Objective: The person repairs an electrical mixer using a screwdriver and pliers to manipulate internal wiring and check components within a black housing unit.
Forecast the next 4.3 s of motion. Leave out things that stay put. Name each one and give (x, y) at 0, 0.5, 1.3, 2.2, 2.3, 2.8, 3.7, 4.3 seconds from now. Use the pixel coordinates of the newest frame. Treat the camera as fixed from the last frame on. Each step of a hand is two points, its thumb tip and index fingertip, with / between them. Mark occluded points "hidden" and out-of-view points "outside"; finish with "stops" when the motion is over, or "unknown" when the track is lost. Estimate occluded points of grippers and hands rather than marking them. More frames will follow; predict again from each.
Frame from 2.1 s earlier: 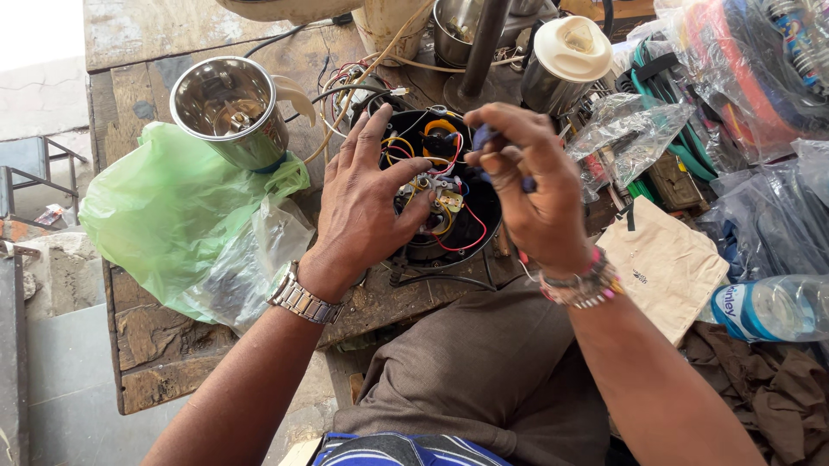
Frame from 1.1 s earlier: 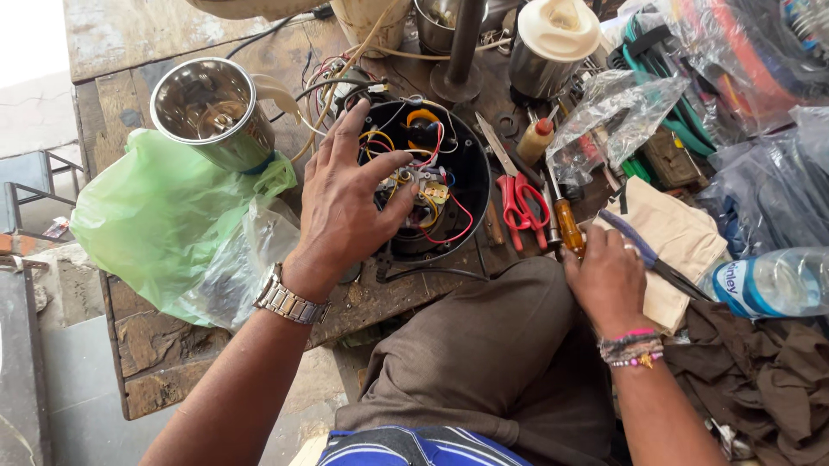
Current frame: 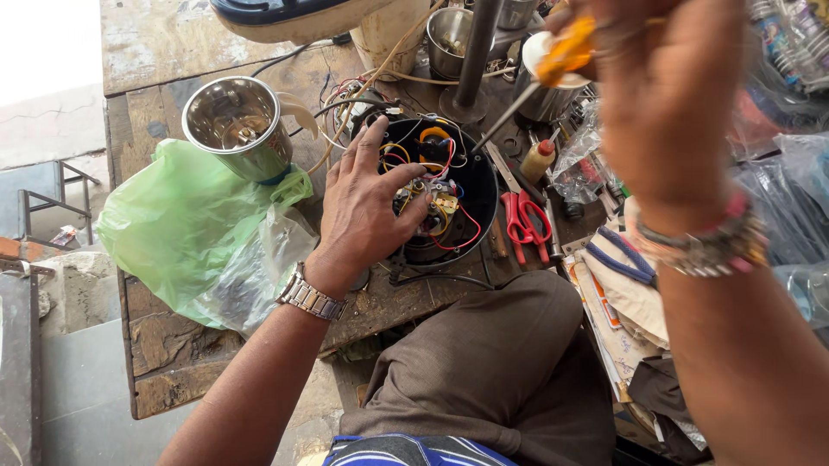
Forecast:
orange-handled screwdriver: (554, 67) (493, 105) (491, 103) (477, 106) (489, 98) stops
right hand: (613, 24)/(606, 2) (481, 82)/(507, 45) (481, 71)/(505, 38) (456, 126)/(468, 57) (468, 111)/(482, 39) (467, 112)/(466, 47) (462, 102)/(474, 33) (456, 111)/(471, 49)

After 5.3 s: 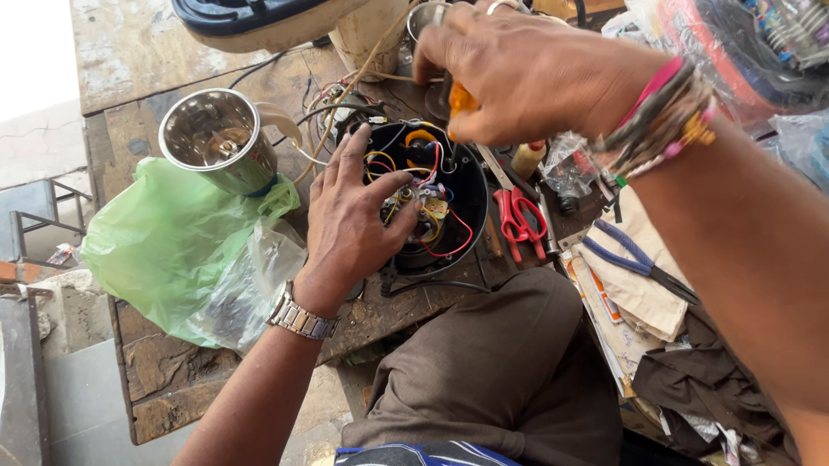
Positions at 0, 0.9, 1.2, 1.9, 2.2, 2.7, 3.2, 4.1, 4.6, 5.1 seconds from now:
orange-handled screwdriver: (460, 109) (459, 131) (463, 127) (466, 129) (464, 130) (460, 125) (461, 133) (401, 109) (602, 166) (521, 230)
black mixer housing with motor and wires: (424, 198) (427, 197) (428, 198) (426, 199) (430, 197) (430, 198) (426, 205) (424, 219) (446, 194) (441, 203)
left hand: (414, 208)/(408, 179) (417, 207)/(412, 179) (418, 205)/(411, 177) (415, 208)/(410, 181) (418, 208)/(411, 181) (419, 208)/(413, 184) (419, 212)/(413, 186) (421, 210)/(415, 182) (449, 195)/(432, 155) (456, 229)/(458, 188)
right hand: (426, 123)/(422, 69) (434, 117)/(456, 68) (438, 121)/(433, 76) (449, 113)/(473, 73) (453, 111)/(480, 83) (462, 111)/(465, 78) (425, 91)/(431, 98) (378, 73)/(366, 71) (737, 81)/(647, 93) (549, 164)/(522, 190)

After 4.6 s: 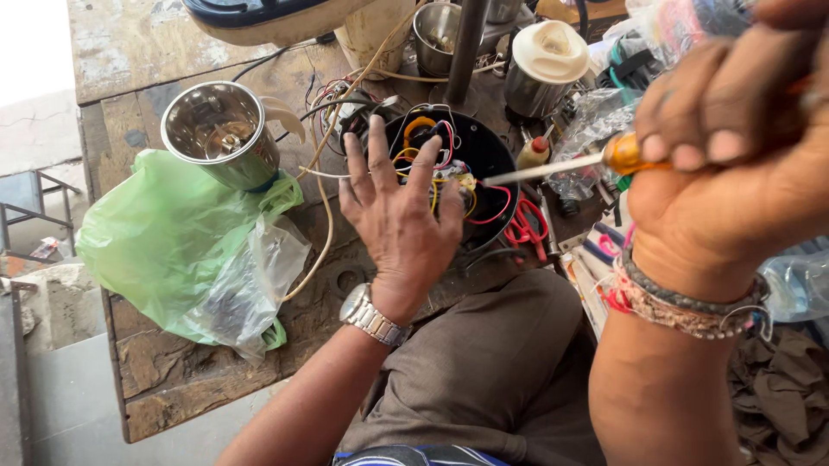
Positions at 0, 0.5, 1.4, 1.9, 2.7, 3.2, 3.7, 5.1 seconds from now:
orange-handled screwdriver: (619, 154) (529, 219) (531, 235) (533, 239) (535, 211) (542, 204) (646, 205) (690, 192)
left hand: (453, 185)/(438, 144) (460, 220)/(463, 178) (468, 229)/(475, 187) (467, 227)/(476, 187) (478, 241)/(472, 202) (471, 267)/(448, 268) (416, 214)/(418, 192) (421, 278)/(382, 199)
right hand: (763, 68)/(667, 80) (562, 152)/(531, 179) (555, 196)/(530, 220) (562, 202)/(536, 223) (580, 204)/(547, 217) (588, 113)/(563, 155) (821, 134)/(741, 182) (699, 191)/(744, 191)

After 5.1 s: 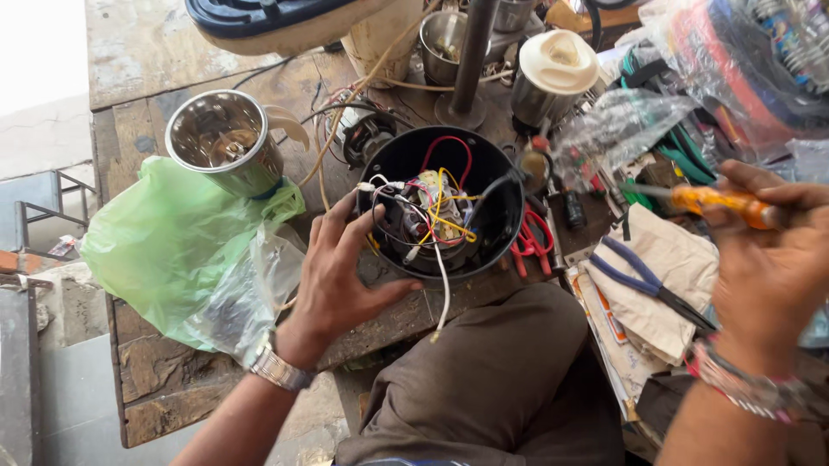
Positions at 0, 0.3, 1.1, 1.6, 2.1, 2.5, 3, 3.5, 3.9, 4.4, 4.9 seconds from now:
orange-handled screwdriver: (693, 198) (622, 209) (622, 219) stops
left hand: (416, 283)/(377, 203) (434, 279)/(385, 210) (398, 209)/(391, 154) (356, 147)/(330, 107) (386, 140)/(401, 108) (444, 116)/(454, 106) (388, 73)/(379, 46) (375, 96)/(363, 52) (403, 169)/(395, 127) (418, 176)/(413, 162) (373, 134)/(373, 129)
right hand: (703, 198)/(752, 197) (636, 237)/(639, 208) (478, 211)/(468, 178) (458, 125)/(471, 110) (463, 179)/(446, 143) (483, 210)/(466, 155) (583, 142)/(582, 106) (566, 231)/(604, 188) (578, 185)/(589, 148) (538, 201)/(533, 183) (470, 207)/(465, 188)

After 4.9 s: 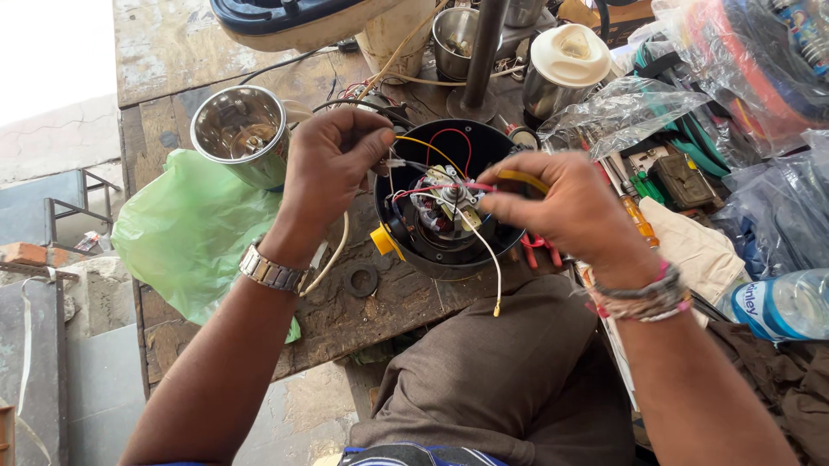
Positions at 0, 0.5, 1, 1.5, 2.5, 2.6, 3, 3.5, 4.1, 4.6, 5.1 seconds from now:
left hand: (391, 133)/(391, 128) (393, 139)/(392, 143) (403, 165)/(409, 141) (397, 176)/(404, 169) (378, 224)/(381, 205) (368, 239)/(369, 220) (416, 322)/(417, 295) (461, 226)/(459, 179) (410, 236)/(404, 226) (281, 182)/(254, 171) (356, 162)/(354, 153)
right hand: (484, 202)/(479, 184) (476, 205)/(463, 184) (495, 168)/(482, 165) (501, 175)/(490, 179) (509, 190)/(500, 178) (512, 194)/(504, 187) (475, 224)/(460, 198) (504, 207)/(488, 198) (465, 205)/(466, 195) stops

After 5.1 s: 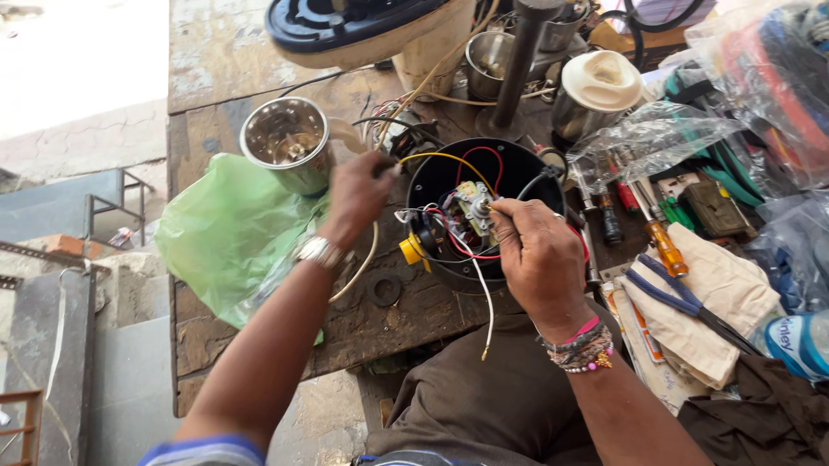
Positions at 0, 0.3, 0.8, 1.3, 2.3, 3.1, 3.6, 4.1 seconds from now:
left hand: (385, 172)/(383, 164) (404, 163)/(393, 148) (377, 170)/(375, 165) (383, 179)/(381, 170) (380, 173)/(378, 168) (380, 175)/(380, 174) stops

